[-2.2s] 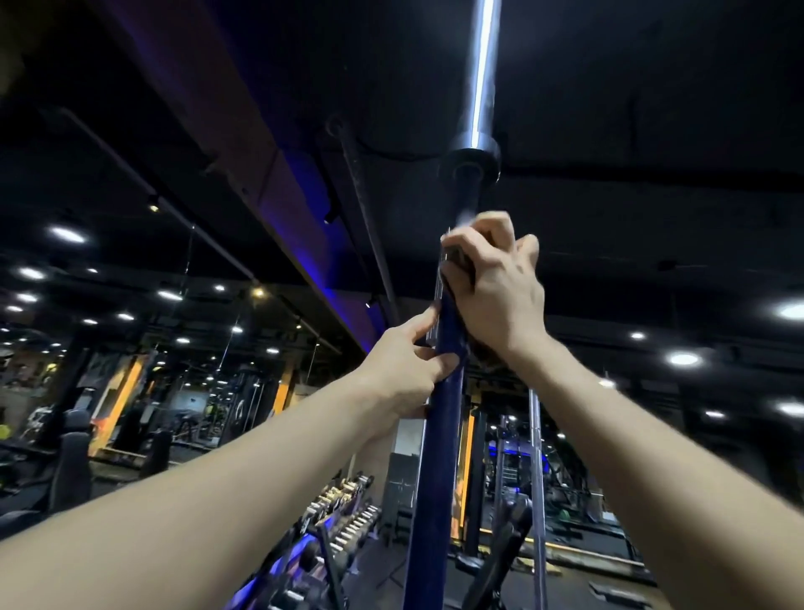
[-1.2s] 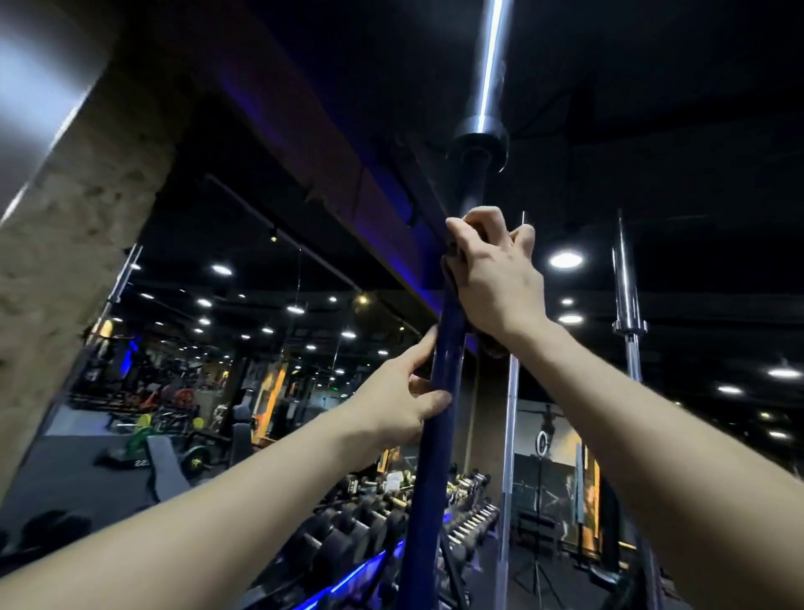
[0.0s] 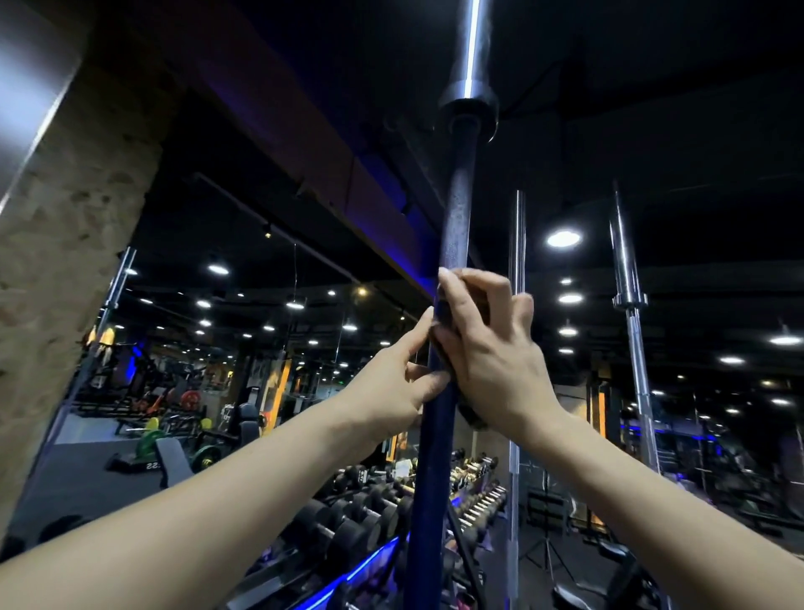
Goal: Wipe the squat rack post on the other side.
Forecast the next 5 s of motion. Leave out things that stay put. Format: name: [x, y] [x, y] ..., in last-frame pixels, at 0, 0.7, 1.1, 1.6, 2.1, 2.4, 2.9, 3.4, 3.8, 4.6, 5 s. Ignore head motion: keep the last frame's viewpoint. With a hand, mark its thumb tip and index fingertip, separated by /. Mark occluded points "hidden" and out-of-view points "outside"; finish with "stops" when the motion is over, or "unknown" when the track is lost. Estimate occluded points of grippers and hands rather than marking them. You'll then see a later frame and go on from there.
brown cleaning cloth: [465, 358] [463, 270] [462, 333] [460, 325] [454, 414] [455, 319] [455, 326] [455, 352] [460, 377] [521, 385] [469, 425]
left hand: [450, 373]/[449, 302] [449, 371]/[443, 301] [447, 373]/[449, 305] [443, 372]/[442, 306] [444, 449]/[446, 353] [438, 448]/[436, 359] [438, 449]/[435, 368] [439, 465]/[431, 372] [438, 490]/[435, 382] [471, 484]/[466, 404] [451, 470]/[472, 426]
right hand: [429, 322]/[434, 264] [443, 238]/[444, 192] [432, 299]/[431, 244] [441, 290]/[437, 227] [426, 385]/[435, 329] [429, 289]/[445, 264] [432, 290]/[454, 262] [428, 314]/[459, 287] [428, 335]/[461, 299] [491, 330]/[507, 295] [436, 403]/[442, 363]

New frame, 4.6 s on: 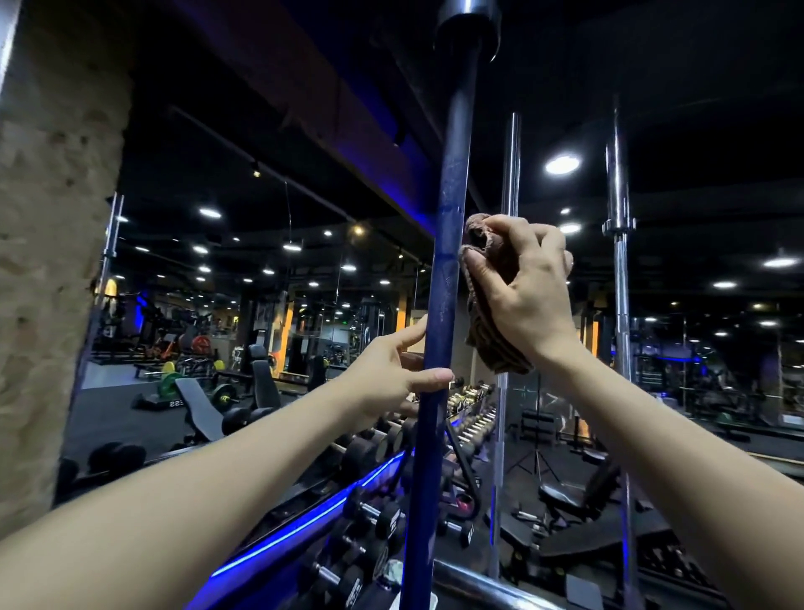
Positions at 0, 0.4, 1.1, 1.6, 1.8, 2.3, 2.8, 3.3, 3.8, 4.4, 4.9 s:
brown cleaning cloth: [491, 296] [446, 330] [448, 310] [445, 316] [445, 251] [445, 384] [485, 556] outside outside outside outside
left hand: [449, 377]/[447, 316] [433, 367]/[450, 332] [435, 383]/[434, 335] [432, 383]/[438, 336] [428, 379]/[431, 329] [416, 391]/[436, 345] [442, 507]/[457, 540] outside outside outside outside
right hand: [466, 249]/[481, 217] [418, 313]/[423, 279] [421, 279]/[426, 250] [422, 284]/[430, 257] [427, 216]/[437, 194] [423, 362]/[424, 325] [463, 447]/[453, 427] outside/[563, 595] [560, 533]/[599, 597] outside outside

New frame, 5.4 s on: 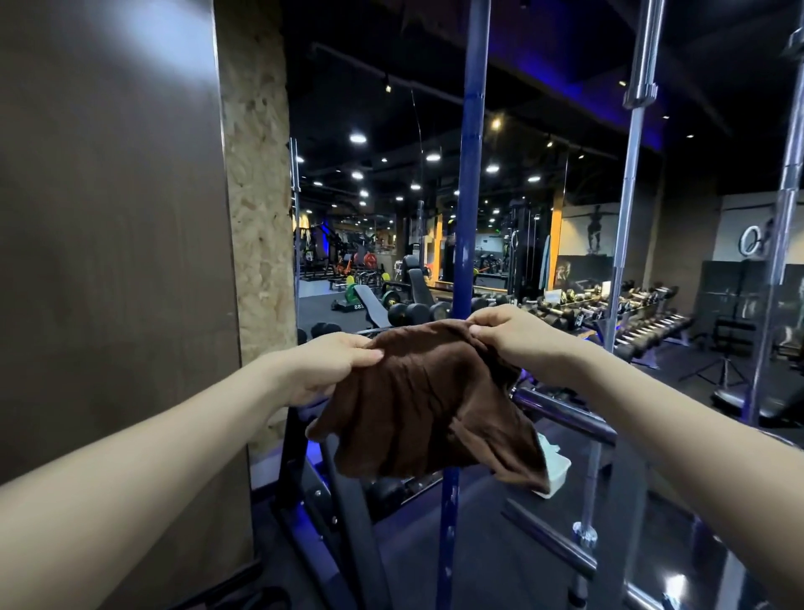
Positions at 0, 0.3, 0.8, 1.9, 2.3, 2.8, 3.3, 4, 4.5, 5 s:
brown cleaning cloth: [425, 402] [421, 441] [462, 442] [404, 447] [435, 488] [385, 453] [404, 436] [391, 425] [425, 404] [438, 306]
left hand: [381, 358]/[395, 368] [385, 367]/[390, 387] [428, 459]/[419, 416] [412, 274]/[423, 293] [360, 365]/[363, 381] [306, 456]/[356, 517] [302, 386]/[316, 397] [310, 384]/[300, 385] [404, 312]/[416, 347] [403, 285]/[398, 279]
right hand: [469, 329]/[454, 346] [435, 345]/[456, 368] [449, 340]/[446, 339] [464, 427]/[454, 432] [425, 387]/[409, 383] [414, 354]/[403, 354] [487, 360]/[460, 353] [493, 385]/[501, 387] [413, 326]/[408, 338] [458, 313]/[452, 318]

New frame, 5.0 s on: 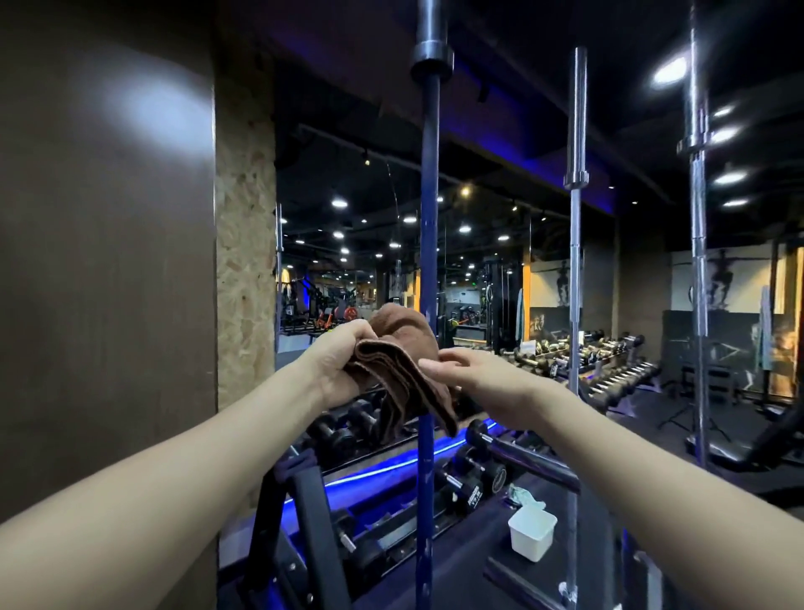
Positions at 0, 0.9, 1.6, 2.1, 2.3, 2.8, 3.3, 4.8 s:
brown cleaning cloth: [402, 365] [437, 338] [443, 318] [455, 250] [447, 197] [423, 205] [426, 196] [428, 232]
left hand: [373, 348]/[369, 343] [416, 311]/[433, 295] [398, 313]/[412, 294] [435, 240]/[421, 222] [432, 193]/[434, 186] [412, 211]/[423, 203] [434, 258]/[436, 247] [435, 261]/[434, 256]
right hand: [417, 370]/[415, 374] [462, 303]/[446, 341] [476, 309]/[483, 305] [494, 240]/[477, 247] [441, 170]/[460, 191] [402, 193]/[440, 188] [417, 171]/[439, 166] [409, 209]/[441, 199]

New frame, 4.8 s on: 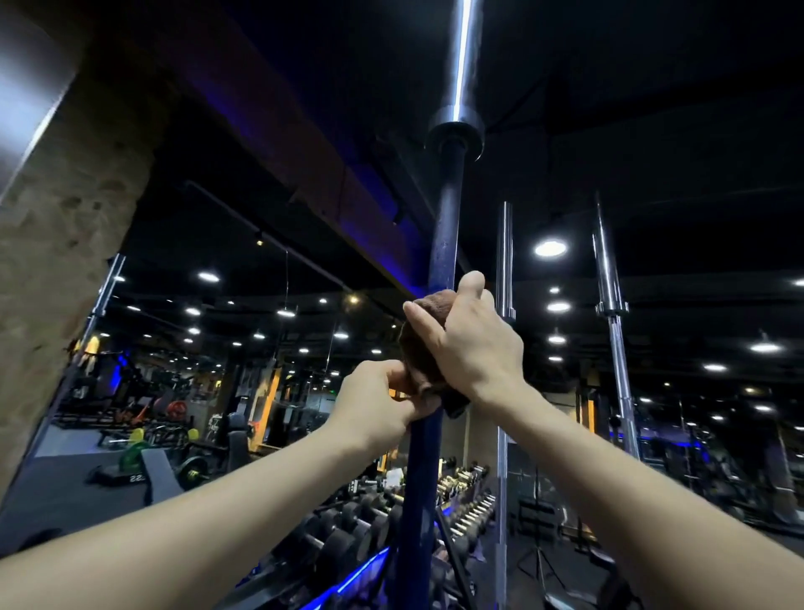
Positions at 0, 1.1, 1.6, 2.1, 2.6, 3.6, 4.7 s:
brown cleaning cloth: [431, 346] [431, 296] [431, 295] [428, 355] [422, 397] [413, 491] [401, 584]
left hand: [436, 400]/[437, 391] [436, 404]/[441, 370] [432, 424]/[441, 384] [430, 461]/[439, 427] [424, 491]/[437, 465] [401, 541]/[432, 526] outside
right hand: [410, 300]/[461, 297] [424, 250]/[460, 238] [433, 249]/[460, 248] [419, 305]/[453, 295] [422, 340]/[455, 334] [402, 435]/[438, 419] [396, 527]/[434, 508]

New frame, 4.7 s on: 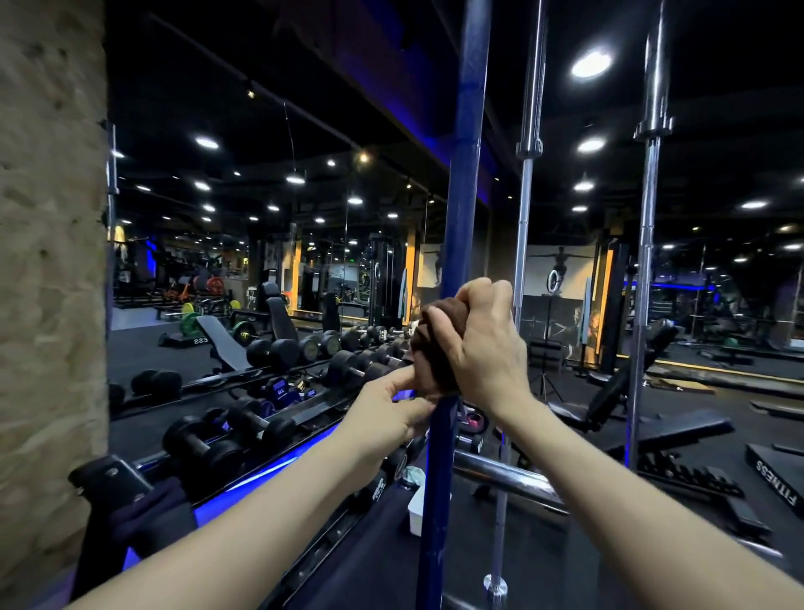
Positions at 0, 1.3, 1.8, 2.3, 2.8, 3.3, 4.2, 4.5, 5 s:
brown cleaning cloth: [437, 346] [443, 286] [444, 294] [456, 288] [432, 267] [435, 288] [438, 469] [436, 456] [434, 441]
left hand: [438, 403]/[455, 379] [419, 364]/[449, 371] [420, 366]/[447, 366] [422, 369]/[451, 369] [405, 363]/[440, 381] [396, 374]/[437, 385] [404, 423]/[433, 418] [399, 426]/[430, 422] [403, 444]/[435, 450]
right hand: [431, 307]/[462, 296] [461, 246]/[476, 258] [468, 250]/[473, 260] [492, 241]/[477, 255] [415, 228]/[454, 236] [428, 251]/[468, 246] [432, 429]/[443, 420] [433, 426]/[441, 414] [440, 408]/[443, 396]

